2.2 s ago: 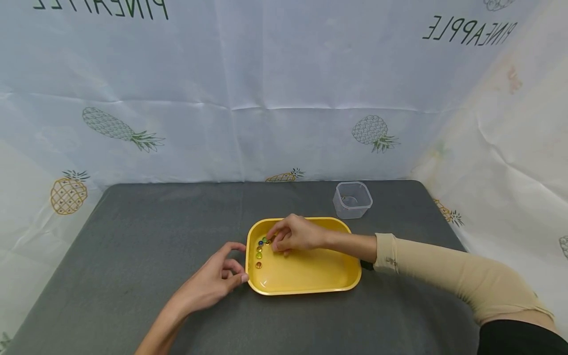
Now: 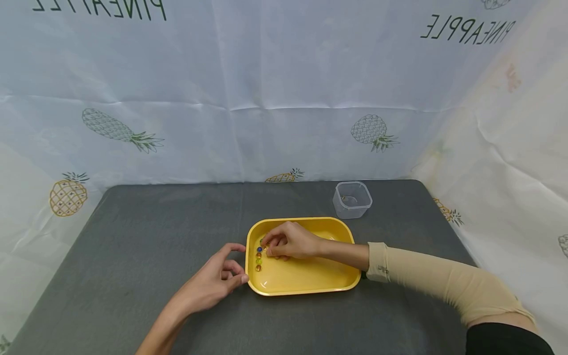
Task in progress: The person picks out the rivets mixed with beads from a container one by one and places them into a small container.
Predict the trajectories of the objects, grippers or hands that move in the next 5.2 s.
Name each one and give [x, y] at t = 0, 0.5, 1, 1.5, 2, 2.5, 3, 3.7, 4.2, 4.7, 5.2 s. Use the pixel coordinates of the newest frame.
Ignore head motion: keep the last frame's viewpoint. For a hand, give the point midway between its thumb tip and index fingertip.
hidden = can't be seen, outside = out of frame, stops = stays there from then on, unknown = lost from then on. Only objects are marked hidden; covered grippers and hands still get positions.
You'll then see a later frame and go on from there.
small gold rivet: hidden [265, 251] [266, 253] [265, 252] [271, 245] [283, 234] [295, 222] [320, 199] [338, 189] [349, 187] [348, 190]
right hand: [263, 254] [264, 256] [264, 257] [266, 257] [271, 251] [284, 241] [297, 226] [324, 201] [342, 193] [353, 190] [353, 191]

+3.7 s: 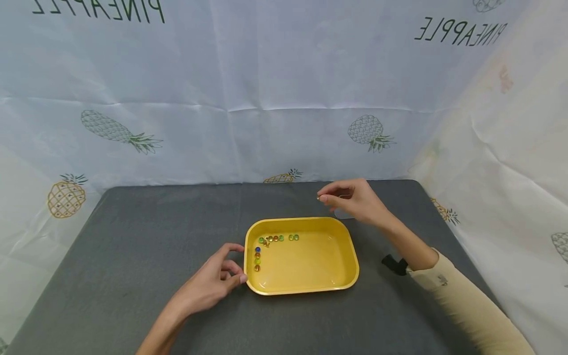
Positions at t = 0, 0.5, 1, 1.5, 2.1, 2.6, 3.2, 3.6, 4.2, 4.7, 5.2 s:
small gold rivet: [318, 198] [335, 189] [346, 186] [346, 190] [345, 192] [344, 193] hidden hidden hidden hidden hidden
right hand: [322, 200] [340, 192] [350, 189] [351, 191] [349, 192] [348, 193] [347, 192] [346, 191] [337, 192] [323, 197] [301, 213]

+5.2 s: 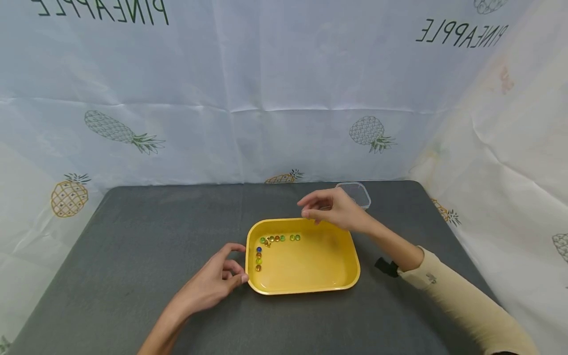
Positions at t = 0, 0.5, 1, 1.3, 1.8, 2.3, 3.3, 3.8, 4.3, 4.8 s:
right hand: [302, 213] [290, 222] [281, 230] [279, 230] [272, 237] [270, 243] [270, 251] [269, 253] stops

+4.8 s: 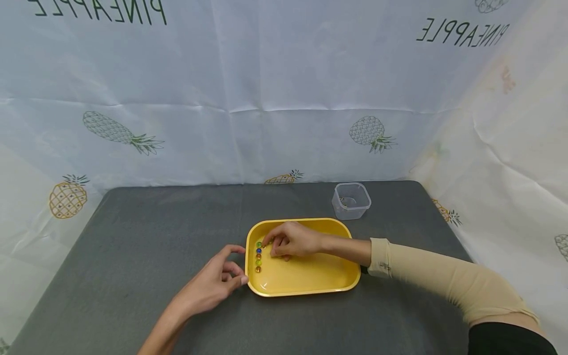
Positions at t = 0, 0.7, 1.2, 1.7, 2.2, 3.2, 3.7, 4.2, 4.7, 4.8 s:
small gold rivet: hidden [265, 252] [265, 257] [267, 258] [272, 257] [283, 233] [293, 220] [311, 206] [331, 192] [336, 190]
right hand: [266, 255] [265, 258] [264, 261] [266, 261] [271, 260] [286, 236] [295, 222] [314, 207] [336, 195] [339, 193]

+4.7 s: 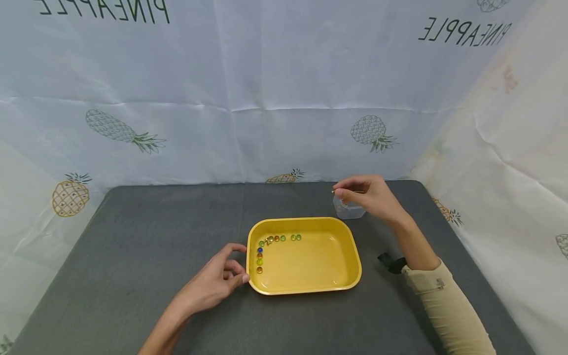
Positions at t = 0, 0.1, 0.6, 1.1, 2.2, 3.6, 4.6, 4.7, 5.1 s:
small gold rivet: [333, 191] [337, 189] [345, 188] [346, 189] hidden hidden [346, 204] stops
right hand: [337, 194] [341, 192] [349, 190] [349, 191] [348, 192] [322, 199] [282, 225] [280, 228] [274, 240]

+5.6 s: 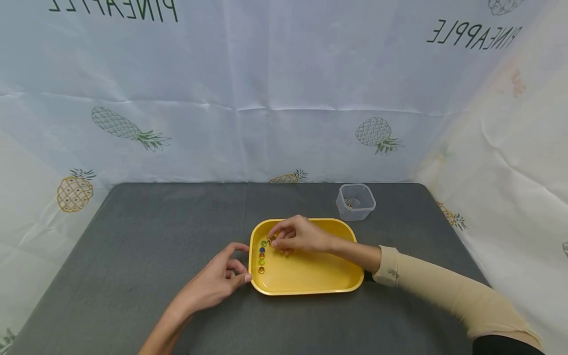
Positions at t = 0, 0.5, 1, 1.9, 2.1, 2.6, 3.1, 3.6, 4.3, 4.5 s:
right hand: [270, 245] [268, 249] [268, 250] [269, 254] [270, 254] [268, 252] [267, 257] [268, 260] [273, 258] [276, 256]

